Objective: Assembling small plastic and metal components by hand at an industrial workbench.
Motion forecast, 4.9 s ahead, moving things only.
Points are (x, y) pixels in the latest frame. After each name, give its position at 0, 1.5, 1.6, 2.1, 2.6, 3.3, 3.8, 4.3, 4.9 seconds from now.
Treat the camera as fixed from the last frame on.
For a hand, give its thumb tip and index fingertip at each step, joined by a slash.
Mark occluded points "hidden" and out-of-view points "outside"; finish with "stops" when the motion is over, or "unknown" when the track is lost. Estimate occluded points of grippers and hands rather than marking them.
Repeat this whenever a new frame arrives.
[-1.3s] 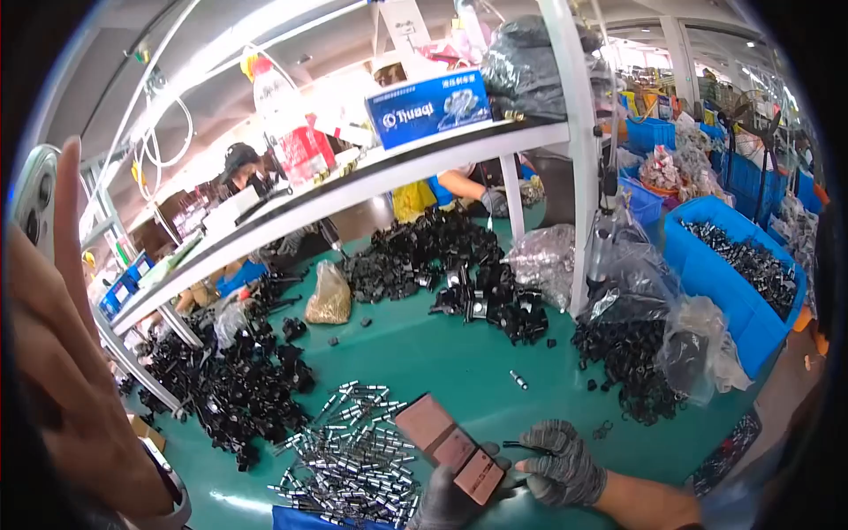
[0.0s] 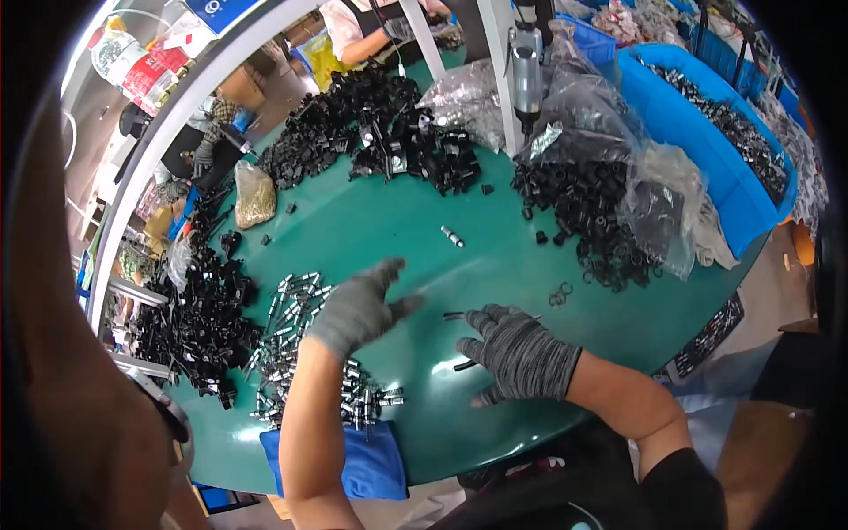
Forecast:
black-handled snap ring pliers: (484, 339) (535, 311) (538, 309) (533, 310) (536, 318) (542, 331) (581, 272) (592, 278) (604, 286)
black brake cylinder housing: hidden (459, 333) (455, 330) (478, 342) (497, 370) (458, 350) (466, 351) (467, 356) (496, 362)
silver piston with spring: hidden (353, 319) (353, 319) (353, 319) (354, 316) (458, 350) (459, 370) (438, 396) (453, 382)
left hand: (417, 296)/(397, 254) (458, 346)/(455, 312) (461, 340)/(424, 302) (499, 366)/(495, 335) (510, 386)/(497, 340) (488, 367)/(446, 330) (493, 367)/(456, 331) (502, 380)/(458, 329) (504, 376)/(489, 342)
right hand: (480, 390)/(468, 339) (548, 233)/(508, 245) (548, 230)/(512, 242) (544, 241)/(509, 242) (378, 313)/(374, 295) (533, 324)/(524, 313) (514, 345)/(509, 326) (475, 379)/(447, 345) (624, 258)/(617, 230)

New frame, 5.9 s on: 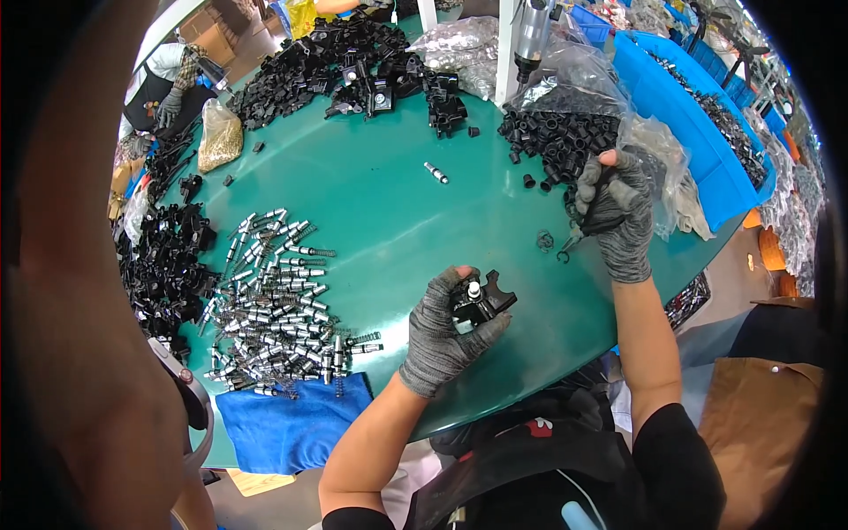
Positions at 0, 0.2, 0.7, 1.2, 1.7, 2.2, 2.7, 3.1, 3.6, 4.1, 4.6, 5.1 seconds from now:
black-handled snap ring pliers: (591, 220) (590, 227) (585, 228) (572, 221) (594, 277) (517, 303) (498, 311) (533, 334) (505, 319) (557, 300) (581, 258) (571, 250)
black brake cylinder housing: (480, 301) (478, 301) (480, 303) (482, 300) (492, 303) (500, 307) (500, 311) (515, 314) (513, 317) (504, 314) (497, 314) (496, 315)
silver piston with spring: (473, 289) (473, 289) (475, 292) (477, 288) (488, 295) hidden hidden hidden hidden (497, 309) (484, 305) (482, 304)
small black snap ring: (563, 257) (561, 258) (559, 257) (553, 252) (572, 296) (462, 304) hidden hidden hidden hidden hidden hidden
left hand: (500, 325)/(470, 273) (502, 322)/(467, 273) (503, 324)/(469, 275) (504, 322)/(465, 267) (514, 329)/(480, 273) (525, 334)/(489, 280) (527, 335)/(493, 282) (534, 345)/(507, 288) (533, 335)/(512, 278) (524, 342)/(499, 286) (513, 346)/(491, 288) (516, 353)/(492, 288)
right hand: (616, 186)/(604, 159) (622, 199)/(607, 168) (613, 205)/(597, 172) (585, 198)/(579, 154) (613, 250)/(611, 218) (605, 331)/(557, 229) (517, 304)/(538, 282) (555, 334)/(578, 283) (498, 334)/(500, 296) (668, 347)/(669, 245) (617, 229)/(613, 195) (596, 231)/(589, 191)

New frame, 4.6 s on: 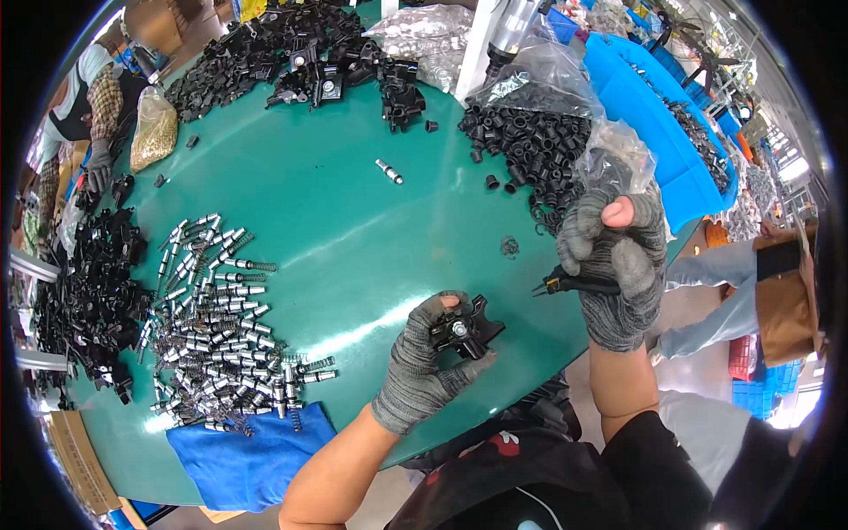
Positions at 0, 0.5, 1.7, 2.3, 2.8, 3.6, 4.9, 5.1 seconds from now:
black-handled snap ring pliers: (578, 281) (566, 271) (523, 380) (503, 385) (515, 380) (564, 190) (492, 287) (514, 254)
black brake cylinder housing: (465, 330) (465, 331) (478, 341) (484, 340) (474, 336) (461, 328) (445, 325) (464, 327)
black rubber cap: hidden hidden hidden hidden hidden (496, 186) (442, 309) (447, 313)
left hand: (483, 361)/(459, 303) (488, 369)/(460, 304) (499, 372)/(470, 311) (503, 370)/(474, 309) (499, 367)/(469, 314) (484, 357)/(450, 298) (477, 347)/(437, 300) (481, 352)/(454, 300)
right hand: (621, 252)/(614, 212) (595, 251)/(586, 206) (575, 413)/(509, 350) (550, 378)/(508, 355) (517, 438)/(544, 375) (501, 191)/(503, 174) (470, 311)/(458, 295) (492, 294)/(481, 224)

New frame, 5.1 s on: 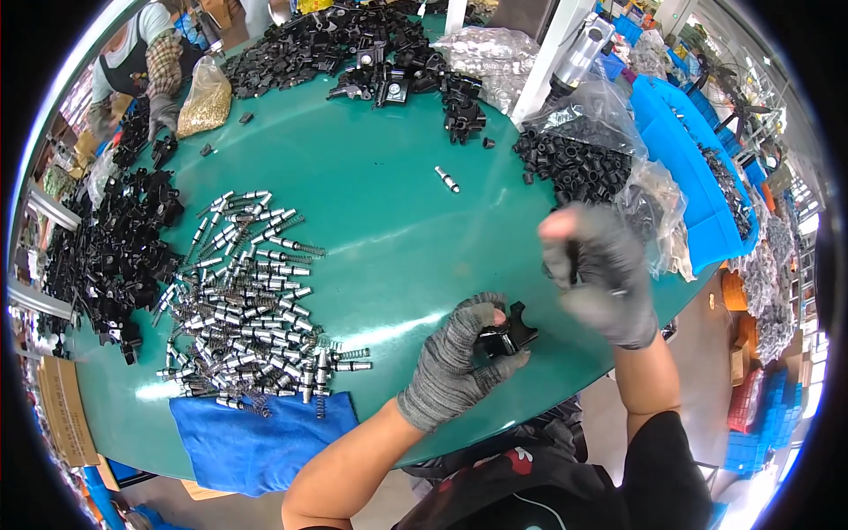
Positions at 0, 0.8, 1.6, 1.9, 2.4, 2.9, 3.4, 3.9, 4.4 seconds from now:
black-handled snap ring pliers: (572, 265) (580, 329) (561, 322) (551, 295) (540, 266) (532, 248) (513, 287) (502, 286) (502, 280)
black brake cylinder housing: (505, 334) (509, 340) (490, 339) (495, 340) (503, 343) (511, 346) (110, 252) hidden hidden
black rubber cap: (493, 317) (503, 331) hidden hidden hidden hidden hidden hidden hidden
black brake cylinder housing: hidden hidden hidden hidden hidden hidden hidden (384, 84) (390, 105)
left hand: (515, 361)/(502, 306) (519, 369)/(500, 336) (499, 356)/(495, 330) (560, 354)/(556, 321) (526, 335)/(505, 300) (521, 354)/(520, 314) (122, 247)/(110, 245) (402, 102)/(377, 68) (402, 119)/(369, 88)
right hand: (548, 299)/(548, 234) (625, 335)/(628, 271) (531, 285)/(570, 251) (605, 304)/(606, 280) (636, 241)/(618, 198) (565, 187)/(539, 173) (537, 213)/(504, 209) (491, 229)/(465, 224) (497, 228)/(466, 224)

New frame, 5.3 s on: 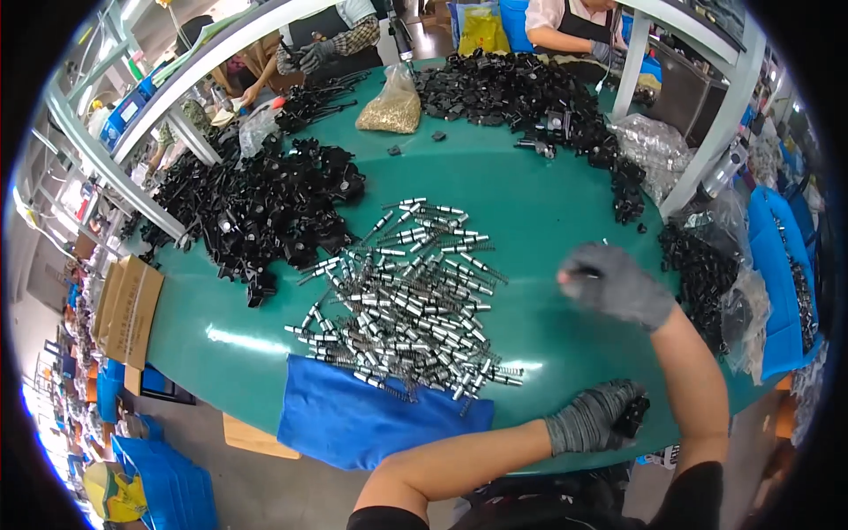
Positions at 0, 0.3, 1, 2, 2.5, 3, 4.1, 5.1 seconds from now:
black-handled snap ring pliers: (588, 274) (618, 287) (683, 317) (680, 339) (688, 360) hidden (713, 331) (707, 328)
black brake cylinder housing: (632, 415) (633, 397) (633, 357) (613, 356) (623, 372) (623, 364) (629, 377) (622, 376)
silver piston with spring: hidden hidden (664, 318) (659, 338) (640, 350) (620, 362) hidden (615, 372)
left hand: (644, 423)/(648, 406) (632, 421)/(647, 411) (641, 338)/(639, 341) (623, 381)/(616, 335) (628, 388)/(625, 344) (611, 398)/(607, 334) (616, 402)/(638, 356) (616, 414)/(625, 343)
right hand: (566, 283)/(571, 275) (442, 218)/(449, 212) (669, 318)/(672, 307) (660, 344)/(666, 334) (667, 364)/(677, 354) (631, 381)/(659, 325) (736, 305)/(736, 290) (730, 314)/(731, 287)

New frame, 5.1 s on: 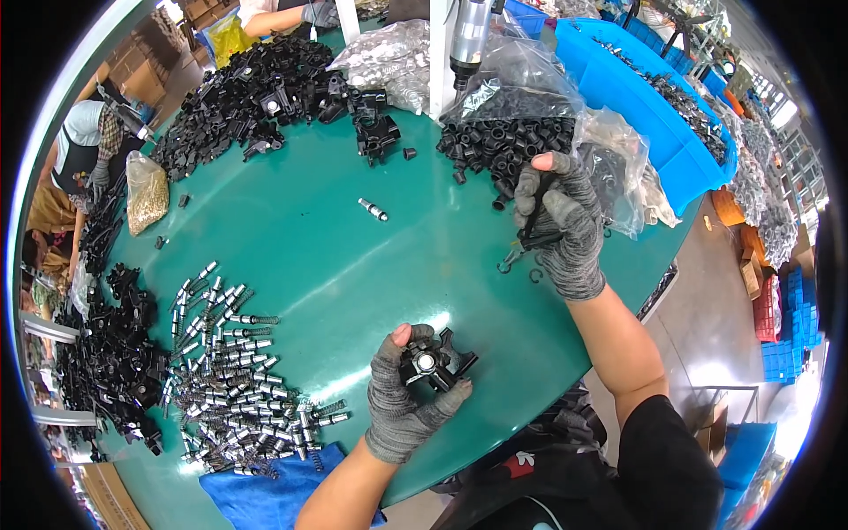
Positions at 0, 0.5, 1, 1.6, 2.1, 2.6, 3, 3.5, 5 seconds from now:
black-handled snap ring pliers: (530, 233) (518, 234) (524, 324) (429, 421) (470, 404) hidden hidden hidden (514, 342)
black brake cylinder housing: (436, 362) (437, 362) (450, 361) (463, 369) (463, 358) (483, 349) (471, 319) (464, 342) (455, 364)
silver piston with spring: (424, 362) (428, 360) (445, 354) hidden hidden hidden hidden hidden hidden
small black snap ring: (504, 268) (497, 267) (503, 341) hidden hidden hidden hidden hidden hidden
left hand: (467, 394)/(407, 330) (469, 392)/(406, 323) (483, 390)/(439, 330) (495, 377)/(459, 331) (490, 381)/(453, 337) (520, 376)/(496, 333) (455, 293)/(468, 285) (491, 362)/(444, 305) (481, 394)/(417, 319)
right hand: (556, 197)/(539, 159) (526, 195)/(518, 152) (541, 306)/(534, 259) (447, 465)/(462, 402) (522, 432)/(535, 358) (430, 147)/(430, 129) (457, 244)/(456, 234) (463, 336)/(464, 333) (503, 303)/(507, 220)

